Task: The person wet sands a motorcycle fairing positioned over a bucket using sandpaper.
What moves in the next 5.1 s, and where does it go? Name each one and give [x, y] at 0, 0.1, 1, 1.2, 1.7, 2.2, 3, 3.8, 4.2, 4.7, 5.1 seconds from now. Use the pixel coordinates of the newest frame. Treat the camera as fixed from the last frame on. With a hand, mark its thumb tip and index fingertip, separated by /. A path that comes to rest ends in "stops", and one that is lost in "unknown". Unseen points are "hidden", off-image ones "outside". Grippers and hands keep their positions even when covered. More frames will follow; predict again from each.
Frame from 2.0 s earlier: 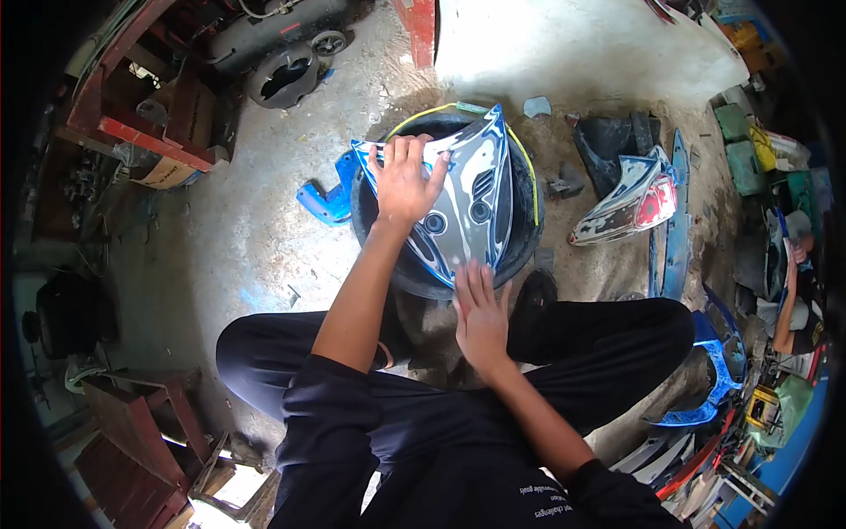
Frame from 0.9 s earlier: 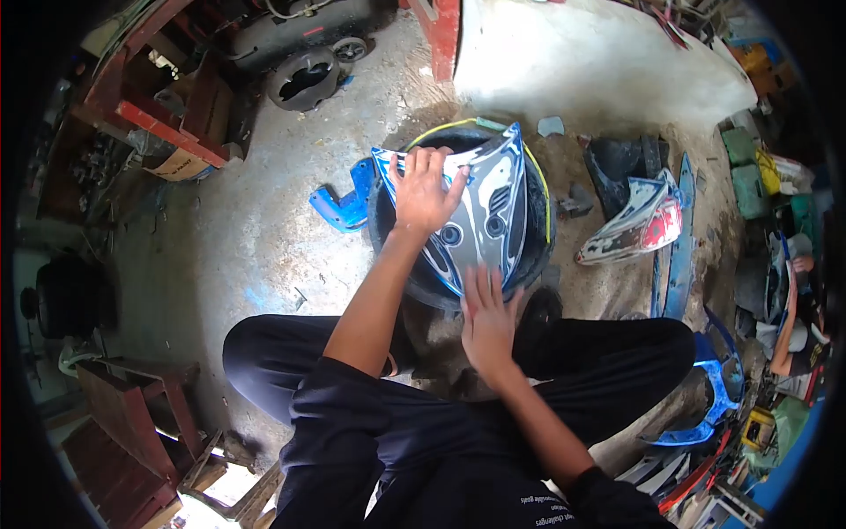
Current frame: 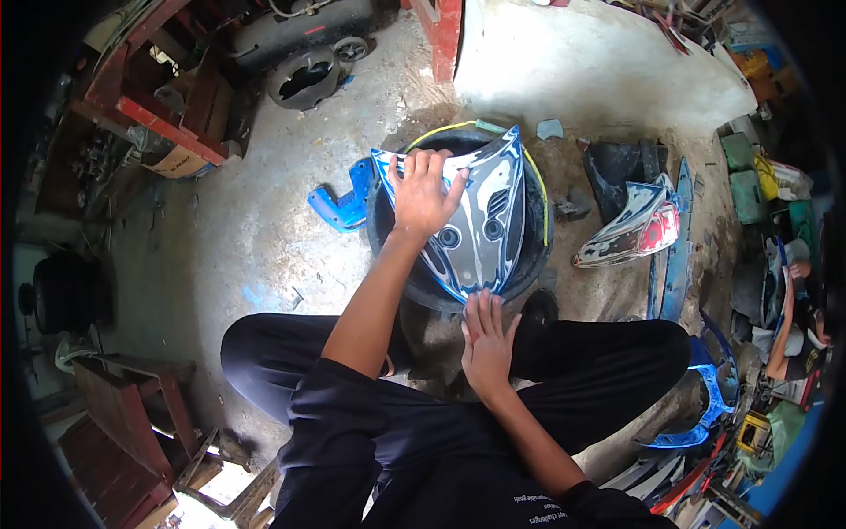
blue and grey triangular motorcycle fairing: [469, 214] [469, 216] [470, 215] [470, 215] [469, 216] [470, 216] [469, 217] [468, 185] [477, 211] stops
small grey piece of sandpaper: hidden hidden hidden hidden hidden hidden hidden [504, 276] [533, 257] [517, 226] [541, 208]
left hand: [464, 176]/[445, 154] [464, 176]/[445, 155] [463, 174]/[446, 154] [463, 174]/[447, 154] [458, 172]/[446, 155] [455, 171]/[445, 153] [455, 174]/[445, 153] [436, 142]/[398, 162] [444, 199]/[416, 215] [438, 203]/[408, 199] [437, 206]/[418, 180]
right hand: [463, 316]/[469, 282] [464, 296]/[471, 261] [465, 318]/[459, 284] [451, 284]/[442, 249] [453, 300]/[450, 265] [469, 326]/[466, 294] [463, 309]/[466, 275] [497, 305]/[511, 270] [520, 282]/[535, 251] [504, 251]/[517, 219] [523, 226]/[536, 203]

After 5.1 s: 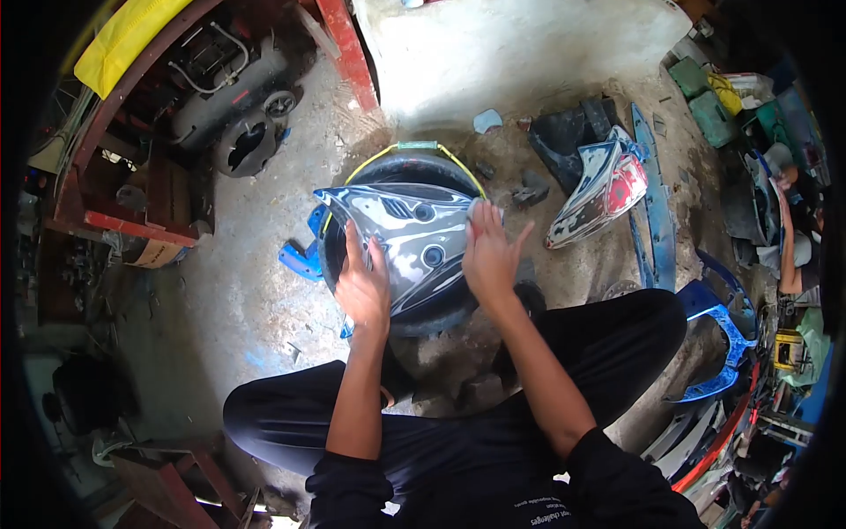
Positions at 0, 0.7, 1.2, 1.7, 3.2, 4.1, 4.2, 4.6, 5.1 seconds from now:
small grey piece of sandpaper: [477, 210] [477, 218] [492, 211] [493, 213] [485, 216] [526, 201] [502, 212] stops
right hand: [464, 234]/[471, 207] [464, 239]/[466, 214] [476, 232]/[476, 214] [468, 238]/[469, 217] [472, 237]/[475, 216] [521, 218]/[520, 199] [506, 225]/[503, 204] [496, 229]/[493, 207] [489, 228]/[486, 210]

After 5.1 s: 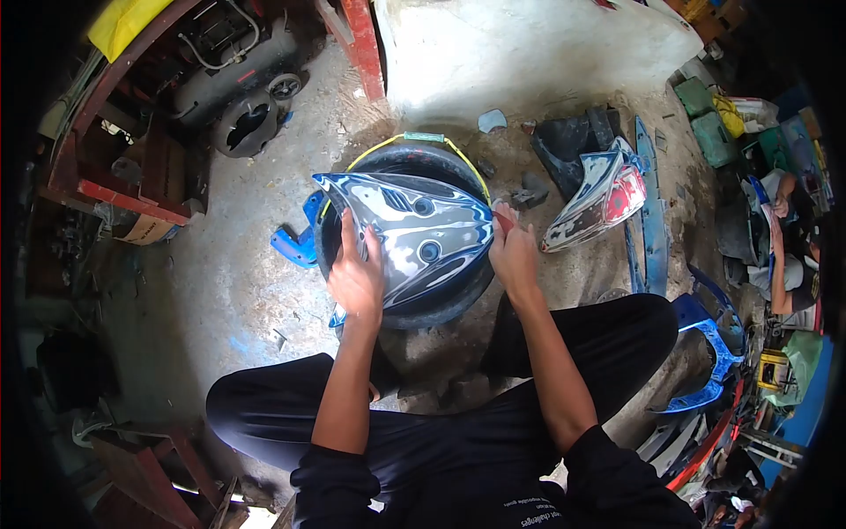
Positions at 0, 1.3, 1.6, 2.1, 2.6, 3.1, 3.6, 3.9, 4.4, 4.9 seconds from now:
small grey piece of sandpaper: [501, 210] [471, 220] [487, 214] [488, 210] [484, 211] [484, 209] [493, 208] [485, 206] [474, 203] [482, 205]
right hand: [490, 226]/[489, 207] [481, 240]/[479, 224] [480, 234]/[477, 211] [482, 232]/[478, 217] [481, 231]/[480, 209] [472, 233]/[469, 214] [474, 232]/[471, 219] [475, 221]/[475, 213] [467, 218]/[467, 206] [469, 224]/[466, 206]

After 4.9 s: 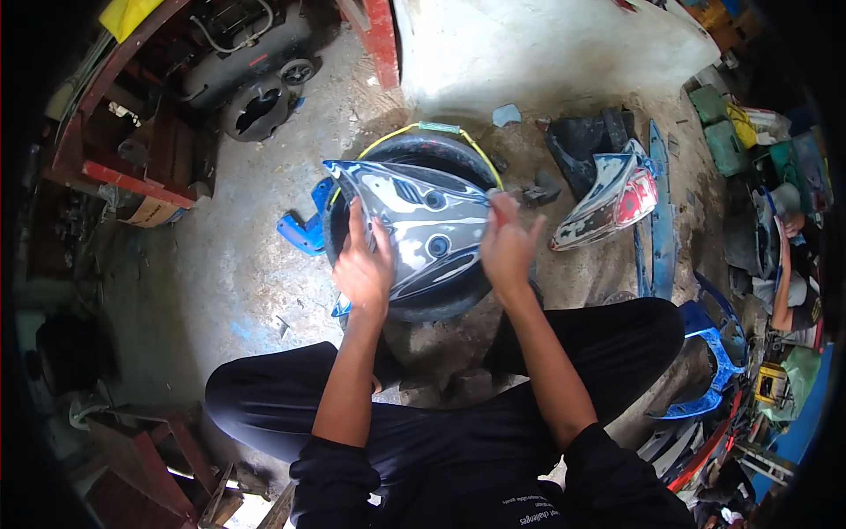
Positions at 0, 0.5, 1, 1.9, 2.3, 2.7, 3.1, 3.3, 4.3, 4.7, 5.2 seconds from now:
small grey piece of sandpaper: [497, 198] [462, 223] [525, 203] [492, 208] [503, 204] [500, 205] [501, 209] [493, 212] [501, 208] [498, 220] [479, 220]
right hand: [483, 218]/[481, 199] [473, 244]/[469, 220] [510, 227]/[512, 203] [504, 227]/[492, 212] [507, 228]/[495, 210] [500, 233]/[488, 214] [503, 231]/[493, 213] [500, 233]/[490, 216] [496, 230]/[487, 213] [495, 240]/[490, 223] [494, 236]/[484, 220]

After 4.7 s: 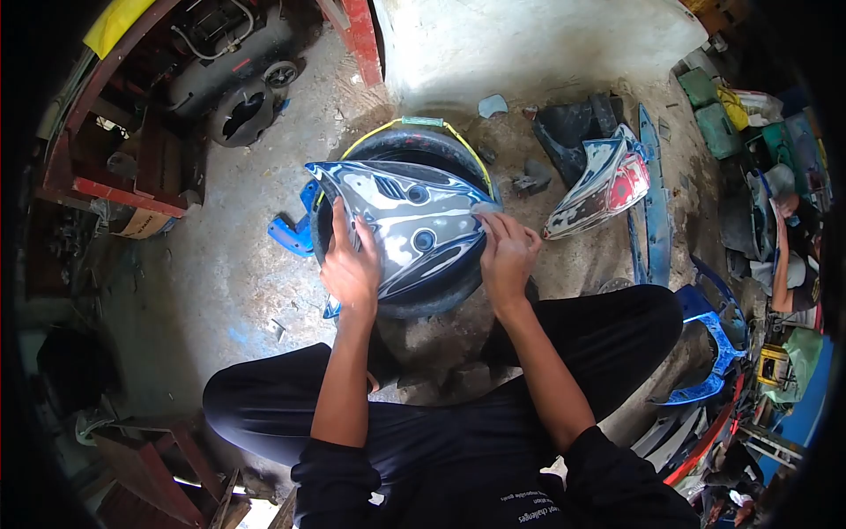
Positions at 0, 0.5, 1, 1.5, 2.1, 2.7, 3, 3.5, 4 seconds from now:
small grey piece of sandpaper: [485, 212] [466, 212] [481, 194] [434, 221] [409, 218] [445, 206] [440, 207] [432, 226] [443, 201]
right hand: [483, 232]/[477, 215] [482, 227]/[470, 212] [482, 213]/[474, 201] [443, 242]/[439, 225] [419, 248]/[418, 218] [438, 230]/[436, 205] [438, 230]/[437, 205] [444, 251]/[442, 223] [442, 231]/[434, 202]

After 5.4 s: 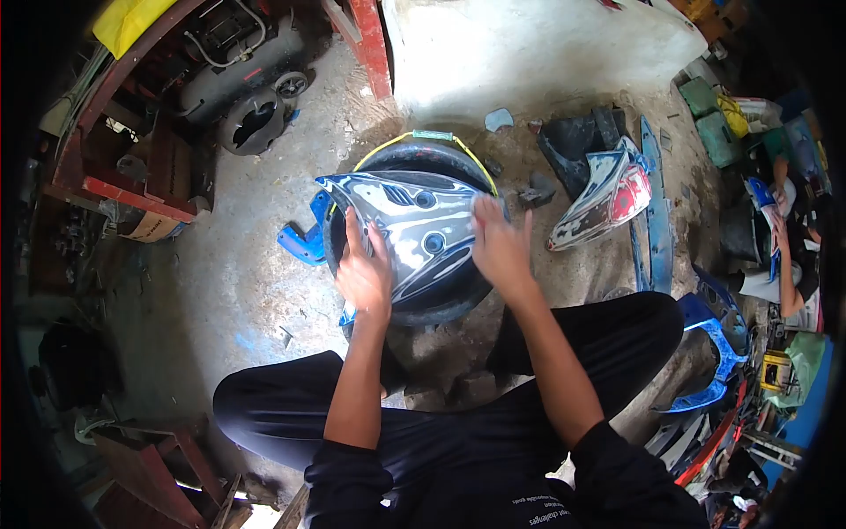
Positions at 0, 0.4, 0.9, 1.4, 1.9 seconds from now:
small grey piece of sandpaper: [481, 204] [471, 186] [477, 201] [475, 216] [476, 215]
right hand: [476, 221]/[479, 200] [470, 206]/[470, 185] [470, 217]/[474, 194] [471, 229]/[475, 205] [471, 231]/[476, 207]

